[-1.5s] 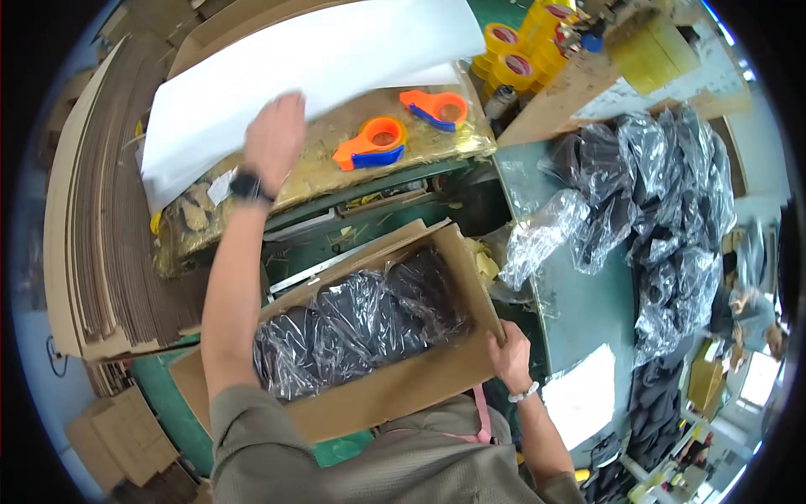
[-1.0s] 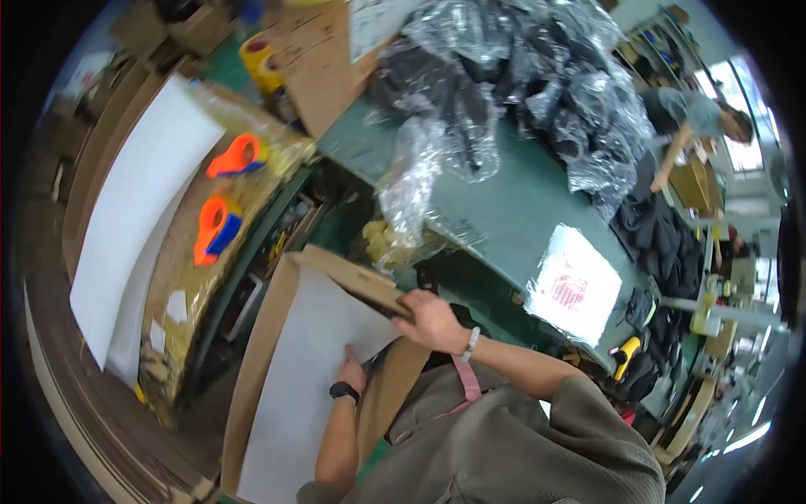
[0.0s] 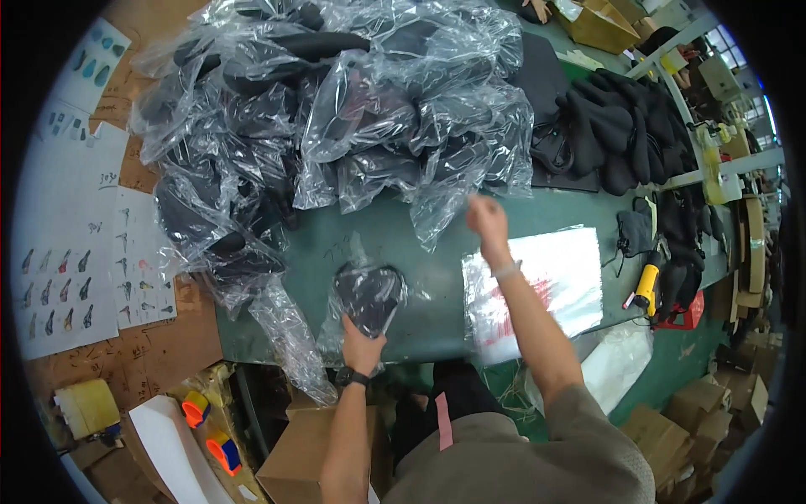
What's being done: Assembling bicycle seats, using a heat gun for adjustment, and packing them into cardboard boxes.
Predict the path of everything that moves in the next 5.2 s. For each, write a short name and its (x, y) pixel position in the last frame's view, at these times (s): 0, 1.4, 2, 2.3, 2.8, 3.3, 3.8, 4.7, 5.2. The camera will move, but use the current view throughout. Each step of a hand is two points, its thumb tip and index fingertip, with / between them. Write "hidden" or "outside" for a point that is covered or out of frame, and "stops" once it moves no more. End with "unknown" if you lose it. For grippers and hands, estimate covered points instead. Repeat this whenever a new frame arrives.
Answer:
bagged black bicycle seat: (369, 296) outside outside outside stops
bagged black bicycle seat: (456, 176) (434, 303) outside outside outside hidden hidden outside outside
bagged black bicycle seat: hidden hidden hidden hidden hidden (352, 167) (381, 140) (386, 451) outside
bagged black bicycle seat: hidden hidden hidden hidden hidden hidden hidden (418, 149) (402, 159)
left hand: (381, 335)/(341, 313) outside outside outside (370, 500)/(369, 501) outside (347, 388)/(341, 382) (341, 413)/(353, 393) outside
right hand: (471, 194)/(470, 204) (367, 272)/(368, 254) outside outside outside (384, 321)/(391, 294) (383, 126)/(376, 101) (432, 125)/(458, 122) (433, 143)/(441, 148)

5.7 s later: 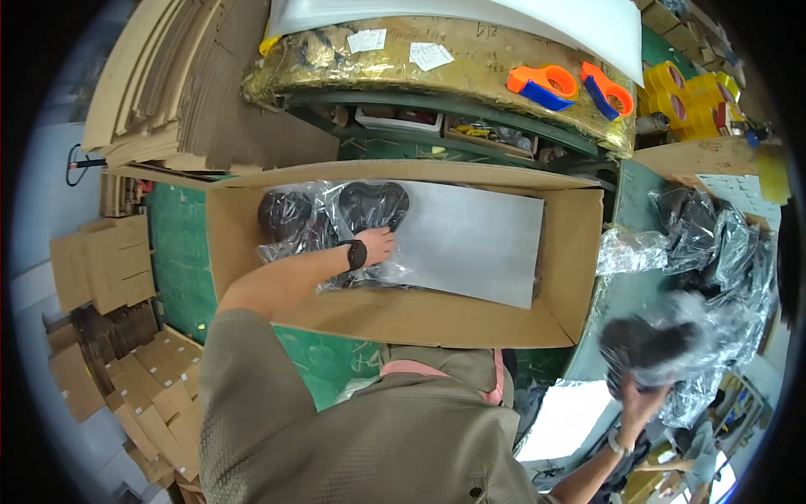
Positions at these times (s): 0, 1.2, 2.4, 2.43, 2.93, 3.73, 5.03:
bagged black bicycle seat: (655, 346) (394, 258) hidden hidden hidden (394, 255) (394, 255)
bagged black bicycle seat: hidden (660, 316) (636, 322) (638, 311) (624, 285) (428, 211) hidden
bagged black bicycle seat: hidden hidden (675, 346) (675, 346) (653, 342) (657, 376) (466, 252)
left hand: (376, 255)/(378, 252) (393, 232)/(385, 210) (631, 322)/(622, 305) (633, 318)/(623, 301) (617, 307)/(601, 283) (450, 236)/(432, 233) (554, 268)/(557, 258)
right hand: (629, 374)/(662, 363) (632, 313)/(638, 335) (628, 339)/(628, 326) (628, 333)/(629, 320) (655, 350)/(652, 358) (660, 375)/(670, 365) (673, 265)/(675, 278)

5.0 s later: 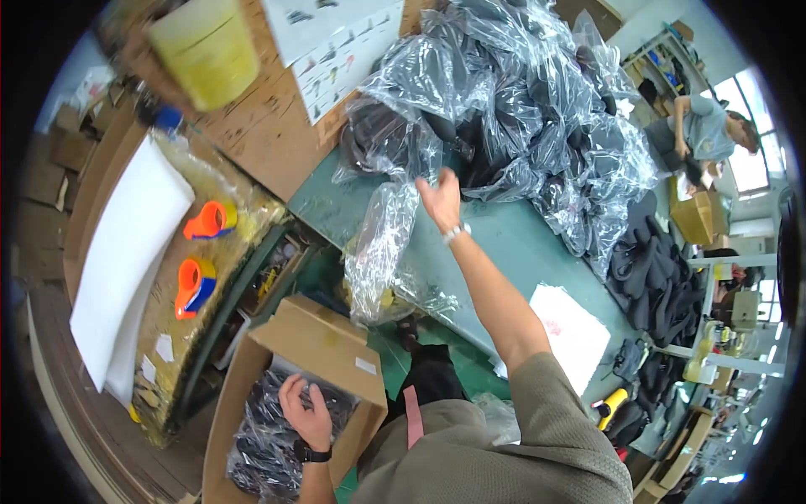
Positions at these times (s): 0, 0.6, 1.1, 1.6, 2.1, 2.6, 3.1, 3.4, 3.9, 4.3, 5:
long cardboard box: (292, 409) (292, 409) (292, 409) (292, 409) (292, 409) (292, 409) (292, 409) (292, 409) (292, 409) (298, 447) (299, 425)
bagged black bicycle seat: (428, 78) (435, 78) (413, 195) (445, 260) (287, 427) (320, 367) (336, 347) (322, 362) (312, 360) stops
left hand: (311, 389)/(302, 383) (349, 306)/(331, 287) (436, 239)/(451, 207) (478, 270)/(468, 248) (233, 438)/(229, 428) (339, 437)/(323, 417) (327, 407)/(312, 389) (329, 409)/(312, 393) outside outside (284, 502)/(264, 488)
right hand: (423, 179)/(449, 171) (436, 108)/(468, 105) (458, 235)/(456, 232) (513, 282)/(516, 269) (311, 435)/(299, 395) (318, 389)/(325, 378) (341, 375)/(348, 346) (174, 296)/(155, 284) (237, 274)/(241, 265) (305, 374)/(310, 364) (303, 378)/(312, 366)

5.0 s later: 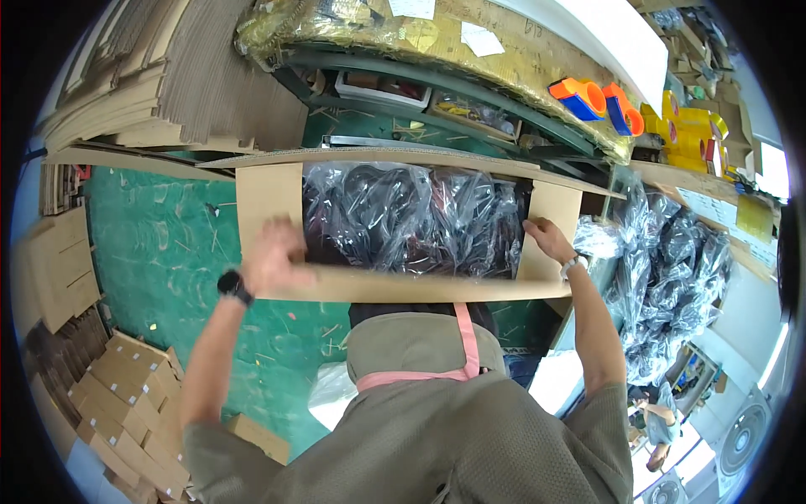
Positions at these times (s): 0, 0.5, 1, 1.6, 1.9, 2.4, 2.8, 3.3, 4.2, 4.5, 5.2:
long cardboard box: (405, 229) (412, 228) (424, 227) (423, 229) (416, 230) (393, 237) (381, 232) (400, 233) (393, 214) stops
orange and blue tape dispenser: (578, 98) (578, 98) (578, 98) (578, 98) (578, 98) (467, 134) (443, 144) (439, 239) (376, 337) (313, 309) (268, 240)
left hand: (309, 281)/(300, 239) (395, 166)/(407, 139) (382, 150)/(391, 140) (397, 250)/(388, 208) (398, 244)/(389, 211) (413, 245)/(408, 216) (417, 246)/(413, 218) (410, 240)/(410, 215) (336, 281)/(351, 292) (289, 280)/(305, 285) (260, 216)/(259, 207)
right hand: (523, 229)/(530, 230) (475, 300)/(471, 265) (474, 299)/(469, 267) (487, 295)/(484, 262) (576, 127)/(587, 106) (477, 143)/(479, 107) (422, 129)/(430, 135) (425, 268)/(447, 239) (397, 359)/(384, 328) (353, 329)/(308, 309) (287, 256)/(264, 231)

